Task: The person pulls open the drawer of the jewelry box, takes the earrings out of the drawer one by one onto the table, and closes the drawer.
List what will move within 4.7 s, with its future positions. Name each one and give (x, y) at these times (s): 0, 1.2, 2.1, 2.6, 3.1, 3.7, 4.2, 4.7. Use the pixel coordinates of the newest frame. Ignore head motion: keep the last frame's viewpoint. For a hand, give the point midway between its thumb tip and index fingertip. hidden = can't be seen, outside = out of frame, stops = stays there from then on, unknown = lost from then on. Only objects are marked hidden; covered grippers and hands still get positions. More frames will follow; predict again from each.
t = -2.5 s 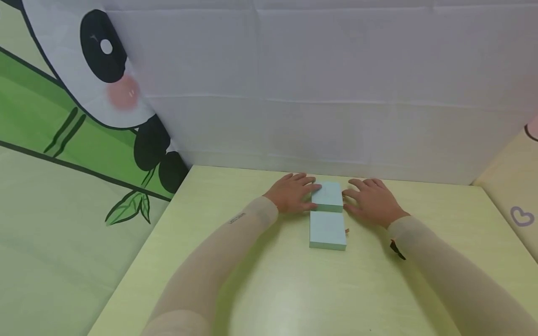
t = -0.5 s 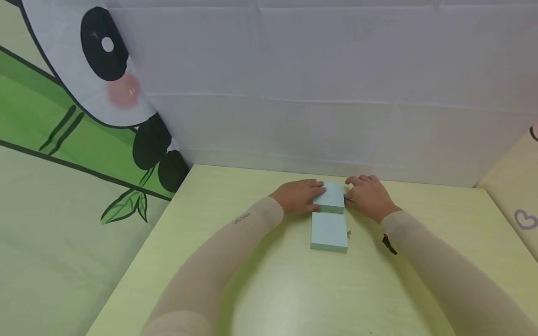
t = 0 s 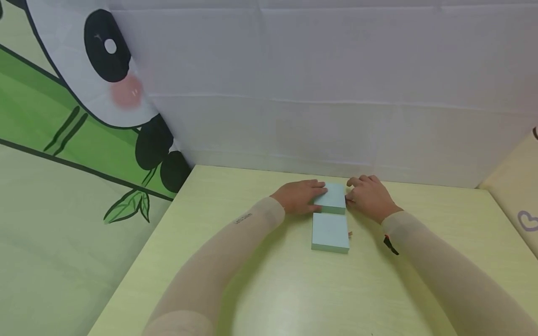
right hand: (340, 200) (339, 206) (344, 207) (346, 201) (346, 197) (347, 199) (349, 202) (349, 209)

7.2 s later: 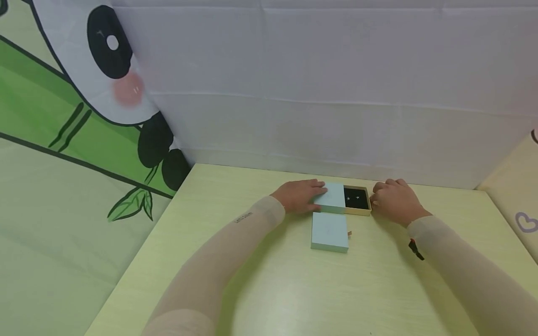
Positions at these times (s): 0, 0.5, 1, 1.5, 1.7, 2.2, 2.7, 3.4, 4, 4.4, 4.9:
small stud earring: (357, 197) (357, 197) (357, 197) (357, 197) (357, 197) (357, 196) (356, 196) (357, 196) (359, 196) (361, 194) (369, 192)
right hand: (365, 205) (365, 201) (357, 198) (352, 199) (351, 199) (350, 200) (351, 200) (352, 201) (352, 199) (354, 198) (361, 197)

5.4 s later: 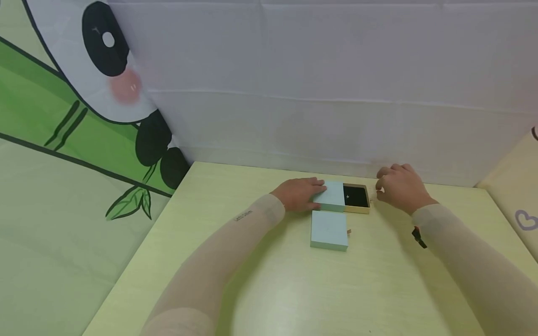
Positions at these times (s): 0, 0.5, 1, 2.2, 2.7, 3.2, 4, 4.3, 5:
small stud earring: (381, 190) (393, 195) (399, 200) (400, 199) (400, 199) hidden hidden hidden hidden
right hand: (370, 194) (383, 198) (392, 204) (395, 203) (393, 202) (385, 195) (362, 193) (355, 194) (341, 196)

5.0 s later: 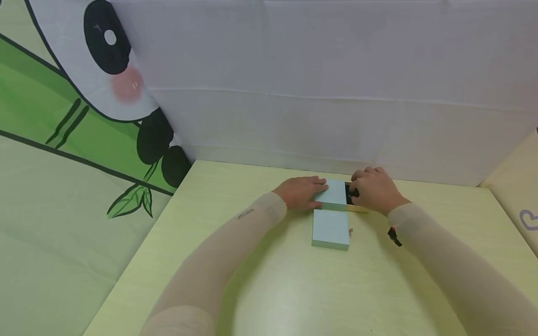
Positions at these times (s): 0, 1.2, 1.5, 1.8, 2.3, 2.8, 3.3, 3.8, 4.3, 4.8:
small stud earring: (350, 196) (349, 193) (349, 192) (349, 192) (352, 191) (353, 190) (357, 188) (366, 188) (374, 185) (383, 184)
right hand: (343, 196) (343, 196) (344, 195) (344, 194) (346, 193) (346, 192) (350, 190) (358, 191) (366, 189) (375, 188)

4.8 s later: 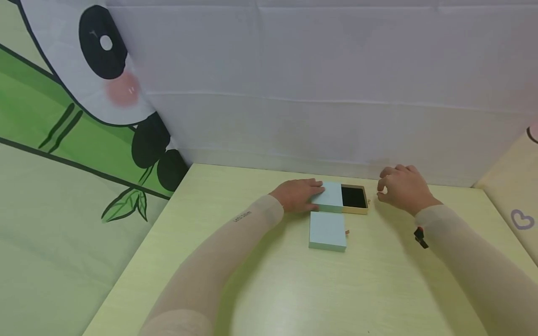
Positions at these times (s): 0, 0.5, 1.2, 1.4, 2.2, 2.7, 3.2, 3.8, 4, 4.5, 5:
small stud earring: (379, 192) (389, 197) (394, 205) (396, 207) (399, 213) (399, 213) hidden hidden hidden hidden hidden
right hand: (371, 196) (380, 201) (387, 209) (388, 211) (393, 217) (393, 217) (392, 213) (375, 208) (367, 207) (361, 207) (361, 206)

